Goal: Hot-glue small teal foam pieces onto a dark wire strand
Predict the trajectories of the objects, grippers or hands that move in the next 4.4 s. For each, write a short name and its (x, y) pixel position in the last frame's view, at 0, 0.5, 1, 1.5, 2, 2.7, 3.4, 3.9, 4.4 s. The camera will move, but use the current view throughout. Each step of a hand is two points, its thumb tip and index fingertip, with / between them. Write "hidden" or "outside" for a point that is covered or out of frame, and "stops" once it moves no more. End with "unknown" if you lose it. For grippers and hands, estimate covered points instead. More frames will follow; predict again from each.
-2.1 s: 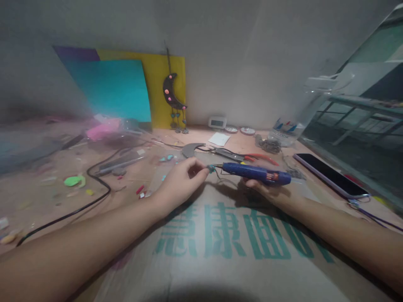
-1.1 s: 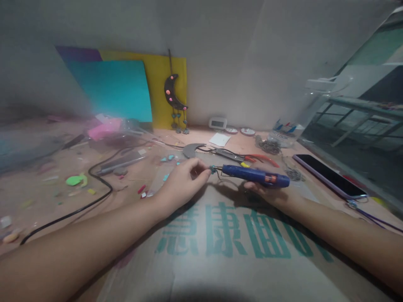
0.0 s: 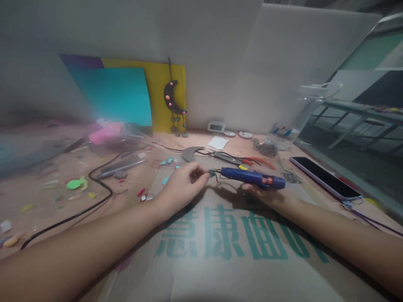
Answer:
blue hot glue gun: (253, 178) (252, 178) (253, 178) (253, 178) (253, 177) (252, 179) (251, 177) (274, 146) (241, 125)
right hand: (240, 185)/(248, 184) (239, 184)/(247, 183) (239, 185)/(249, 185) (238, 184)/(248, 184) (239, 181)/(249, 182) (238, 186)/(246, 184) (238, 185)/(247, 182) (264, 152)/(259, 152) (239, 128)/(240, 131)

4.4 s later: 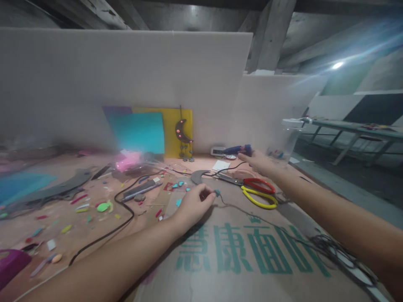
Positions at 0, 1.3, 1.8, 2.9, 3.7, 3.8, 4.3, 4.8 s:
blue hot glue gun: (239, 151) (235, 164) stops
right hand: (237, 154)/(238, 156) (221, 197)/(219, 187) (225, 197)/(225, 199) (222, 200)/(221, 187) (223, 199)/(218, 189) (223, 197)/(218, 194) (222, 199)/(221, 202) (224, 199)/(225, 199)

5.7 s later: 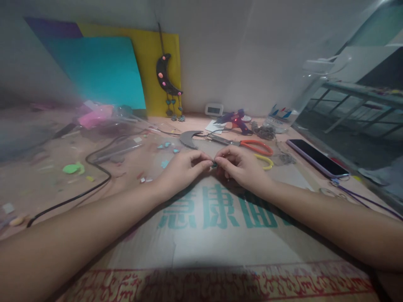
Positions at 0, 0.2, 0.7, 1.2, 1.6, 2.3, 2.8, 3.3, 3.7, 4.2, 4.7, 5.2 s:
right hand: (215, 159)/(216, 162) (216, 158)/(218, 161) (218, 158)/(216, 162) (218, 160)/(216, 155) (216, 163)/(221, 160) (228, 145)/(219, 153) (217, 159)/(218, 161) (216, 159)/(217, 161) (217, 157)/(218, 159) (216, 158)/(217, 160) (217, 159)/(212, 151) (216, 157)/(221, 158)

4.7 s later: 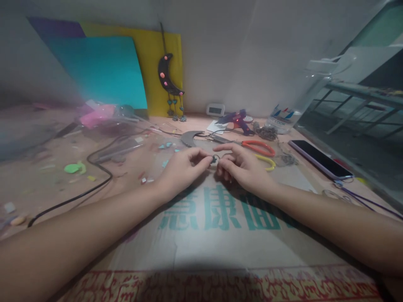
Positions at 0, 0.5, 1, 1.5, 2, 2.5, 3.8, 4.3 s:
right hand: (219, 160)/(213, 152) (218, 158)/(222, 159) (215, 159)/(217, 155) (216, 156)/(218, 160) (215, 159)/(220, 162) (214, 160)/(220, 163) (216, 159)/(219, 161) (215, 161)/(216, 163)

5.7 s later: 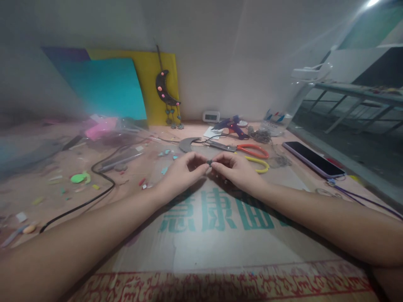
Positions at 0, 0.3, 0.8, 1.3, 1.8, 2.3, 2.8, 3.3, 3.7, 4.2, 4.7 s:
left hand: (209, 166)/(208, 166) (209, 166)/(208, 166) (206, 168)/(206, 168) (207, 167)/(206, 168) (209, 170)/(208, 167) (207, 168)/(206, 169) (202, 159)/(199, 164) (212, 171)/(210, 172) (210, 169)/(208, 174) (198, 155)/(195, 170) (207, 164)/(207, 165)
right hand: (210, 165)/(212, 167) (210, 167)/(212, 169) (209, 167)/(211, 168) (210, 168)/(212, 166) (212, 167)/(214, 167) (211, 167)/(210, 167) (214, 156)/(219, 161) (213, 160)/(217, 164) (212, 163)/(216, 166) (216, 152)/(221, 157) (212, 160)/(217, 164)

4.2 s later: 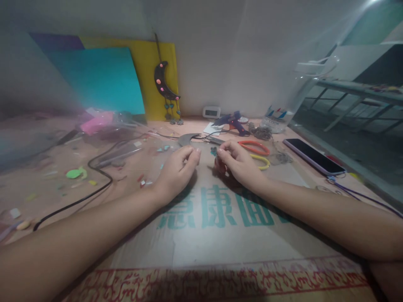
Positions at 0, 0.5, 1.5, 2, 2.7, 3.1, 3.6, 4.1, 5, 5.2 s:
dark wire strand with teal foam pieces: (214, 152) (211, 158) (210, 158) (210, 158) (208, 154) (210, 159) stops
left hand: (199, 151)/(195, 166) (208, 160)/(207, 162) (208, 160)/(206, 164) (207, 161)/(206, 163) (204, 155)/(203, 158) (206, 161)/(204, 163) stops
right hand: (217, 148)/(221, 153) (213, 156)/(217, 161) (213, 159)/(213, 163) (213, 157)/(212, 162) (228, 156)/(226, 160) (267, 169)/(256, 166) (266, 129)/(258, 123) (265, 130)/(269, 126) (250, 145)/(267, 143) (240, 147)/(244, 140)

